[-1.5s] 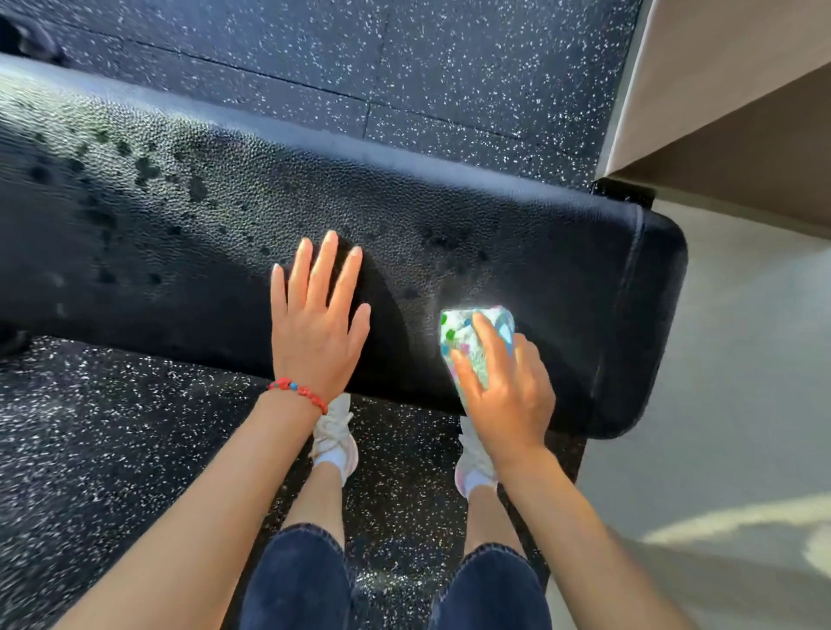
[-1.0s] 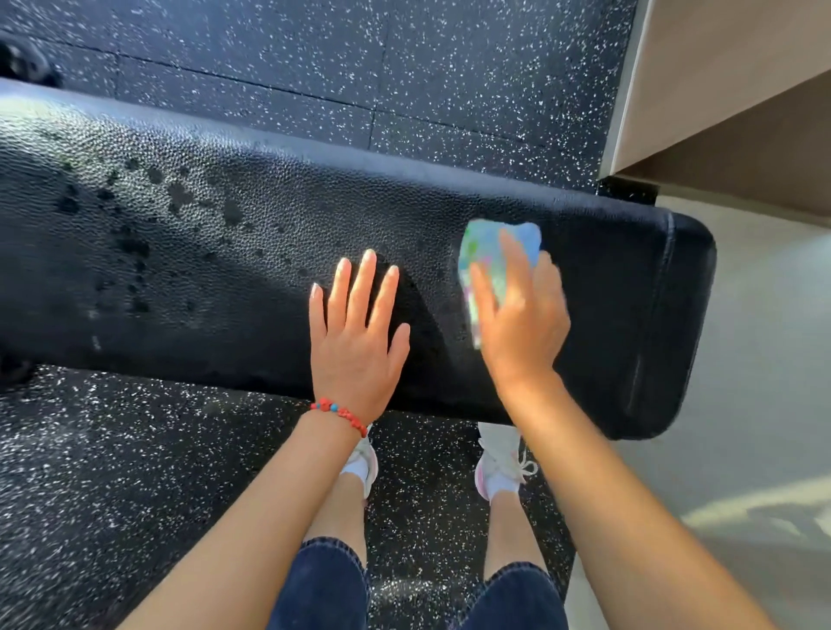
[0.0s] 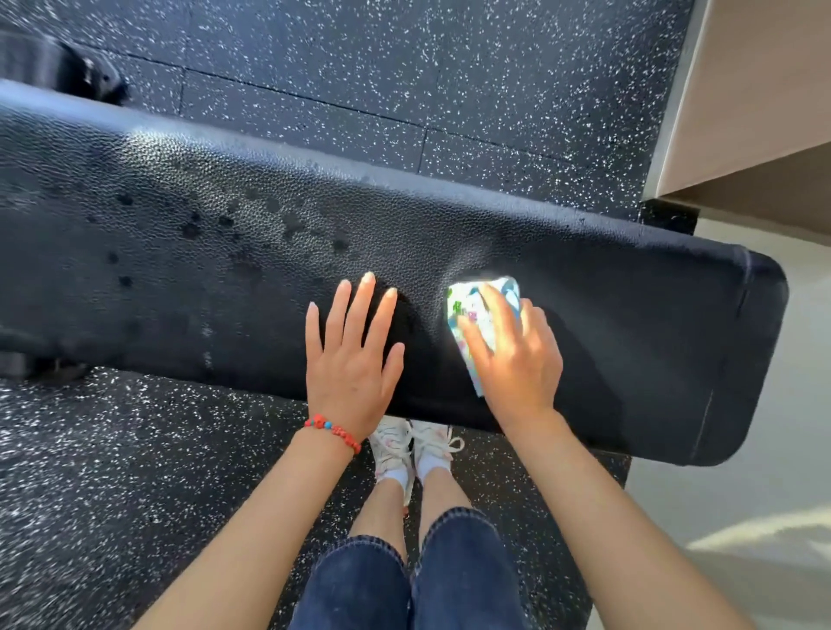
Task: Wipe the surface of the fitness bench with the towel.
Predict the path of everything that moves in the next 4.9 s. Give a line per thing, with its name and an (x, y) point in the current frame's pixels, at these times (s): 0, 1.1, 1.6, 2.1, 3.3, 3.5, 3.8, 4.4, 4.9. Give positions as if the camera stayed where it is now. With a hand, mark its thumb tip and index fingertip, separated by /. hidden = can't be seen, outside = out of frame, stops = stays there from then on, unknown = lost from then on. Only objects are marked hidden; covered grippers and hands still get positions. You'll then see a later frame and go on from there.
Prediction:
light blue floral towel: (480, 320) (392, 316) (351, 203) (300, 238) (132, 295) (129, 202) (72, 232) (3, 131) outside
left hand: (393, 334)/(384, 287) (241, 284)/(221, 234) (225, 288)/(211, 238) (145, 284)/(131, 232) (30, 252)/(9, 198) (27, 255)/(10, 201) outside outside outside
right hand: (474, 314)/(485, 292) (394, 312)/(398, 290) (336, 189)/(359, 168) (294, 223)/(312, 208) (116, 293)/(137, 270) (114, 191)/(137, 167) (65, 225)/(73, 198) outside/(5, 100) outside

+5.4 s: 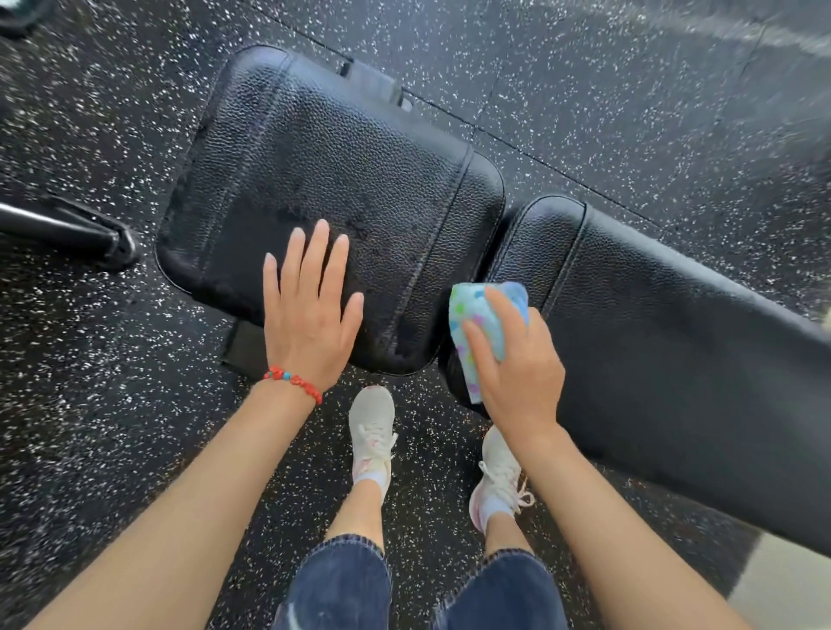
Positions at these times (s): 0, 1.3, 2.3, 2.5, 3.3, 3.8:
light blue floral towel: (484, 325) (401, 167) (253, 234) (261, 203) (357, 281) (364, 306)
left hand: (352, 287)/(336, 235) (241, 262)/(213, 212) (202, 258)/(189, 211) (197, 267)/(185, 217) (236, 277)/(230, 222) (195, 304)/(190, 244)
right hand: (472, 318)/(488, 291) (384, 162)/(405, 144) (237, 223)/(263, 206) (246, 190)/(269, 168) (350, 268)/(372, 247) (353, 288)/(381, 257)

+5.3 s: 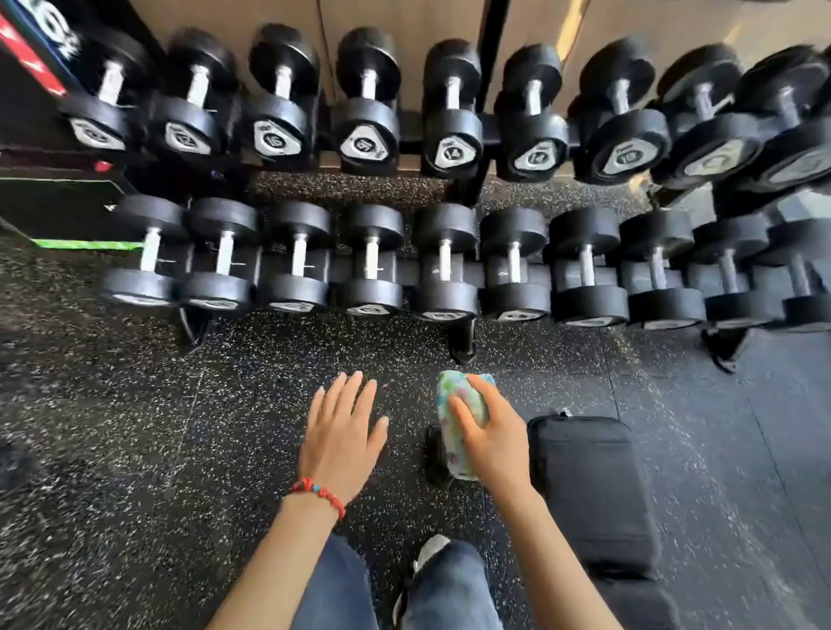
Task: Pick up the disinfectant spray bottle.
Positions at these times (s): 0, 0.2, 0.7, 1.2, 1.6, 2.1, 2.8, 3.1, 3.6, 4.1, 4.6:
light blue floral towel: (462, 418) (358, 402) (34, 410) outside outside outside outside outside outside outside outside
left hand: (381, 416)/(366, 398) (274, 415)/(264, 400) outside outside outside outside outside outside outside outside outside
right hand: (451, 398)/(461, 380) (340, 383)/(352, 363) outside/(12, 374) outside outside outside outside outside outside outside outside

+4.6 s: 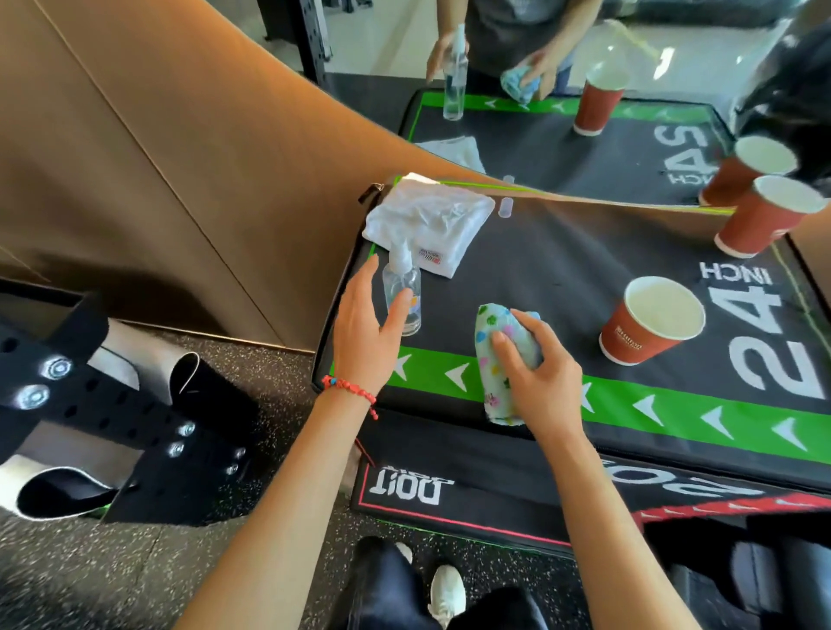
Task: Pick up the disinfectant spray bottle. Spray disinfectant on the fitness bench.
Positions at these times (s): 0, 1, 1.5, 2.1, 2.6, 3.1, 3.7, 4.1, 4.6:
light blue floral towel: (506, 359) (560, 497) outside hidden hidden hidden hidden hidden hidden
small clear spray bottle: (403, 288) (480, 398) outside outside hidden hidden hidden hidden hidden
left hand: (406, 286)/(376, 254) (513, 377)/(510, 379) outside unknown
right hand: (497, 334)/(502, 315) (568, 465)/(592, 453) outside unknown

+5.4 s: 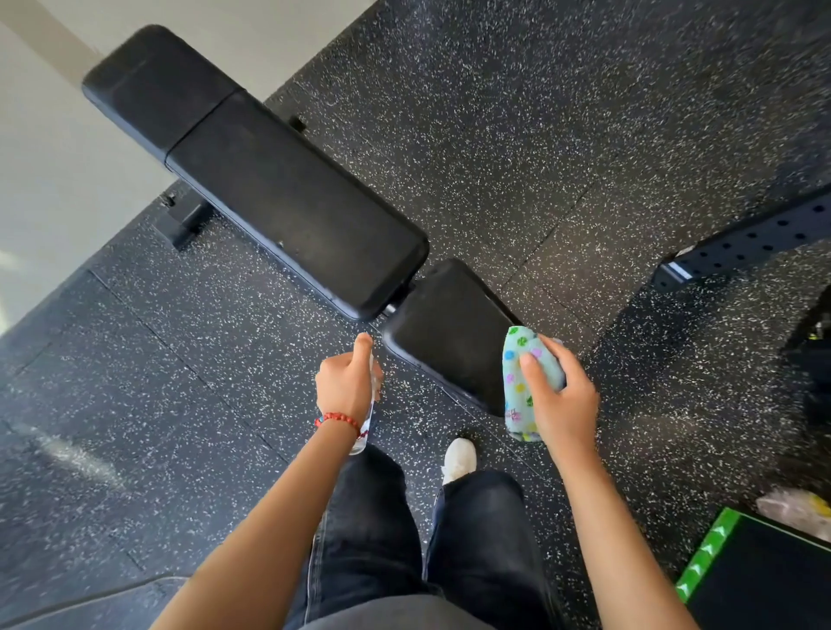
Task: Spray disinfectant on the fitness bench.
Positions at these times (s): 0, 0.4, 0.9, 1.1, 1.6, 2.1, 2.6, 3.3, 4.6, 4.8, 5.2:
light blue floral towel: (530, 379) (408, 309) (360, 221) (346, 185) (261, 116) (121, 41) outside outside outside outside outside
small clear spray bottle: (369, 396) (265, 324) (193, 263) (185, 238) (105, 161) outside outside outside outside outside outside
left hand: (363, 332)/(378, 381) (259, 260)/(276, 313) (190, 206)/(189, 245) (178, 194)/(191, 219) (87, 119)/(105, 139) outside outside outside outside outside outside
right hand: (526, 354)/(532, 336) (404, 282)/(417, 268) (354, 196)/(364, 184) (336, 161)/(347, 149) (249, 94)/(260, 83) (112, 20)/(128, 10) outside outside outside outside outside

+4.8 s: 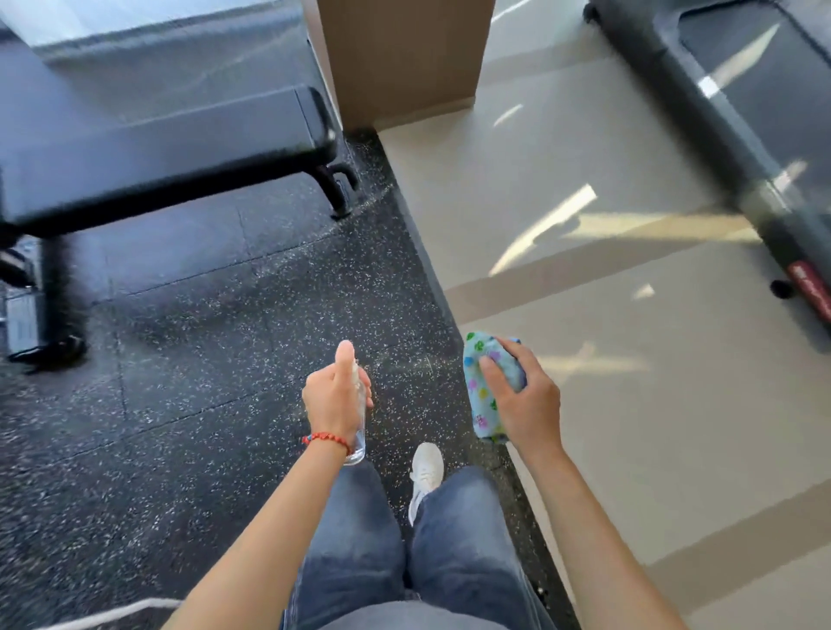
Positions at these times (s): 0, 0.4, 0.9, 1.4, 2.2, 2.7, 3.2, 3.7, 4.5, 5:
light blue floral towel: (491, 381) (415, 260) (317, 119) (315, 27) outside (248, 0) (117, 13) (14, 19) outside outside
small clear spray bottle: (357, 407) (296, 296) (211, 152) (217, 57) (208, 53) (165, 59) (23, 80) outside outside outside
left hand: (345, 343)/(373, 388) (274, 242)/(307, 280) (188, 105)/(223, 144) (192, 22)/(226, 49) (181, 26)/(213, 49) (133, 38)/(170, 54) outside/(33, 73) outside outside outside
right hand: (483, 359)/(489, 343) (404, 240)/(409, 227) (307, 101)/(314, 93) (301, 13)/(306, 8) outside outside (103, 6)/outside outside/(0, 9) outside outside

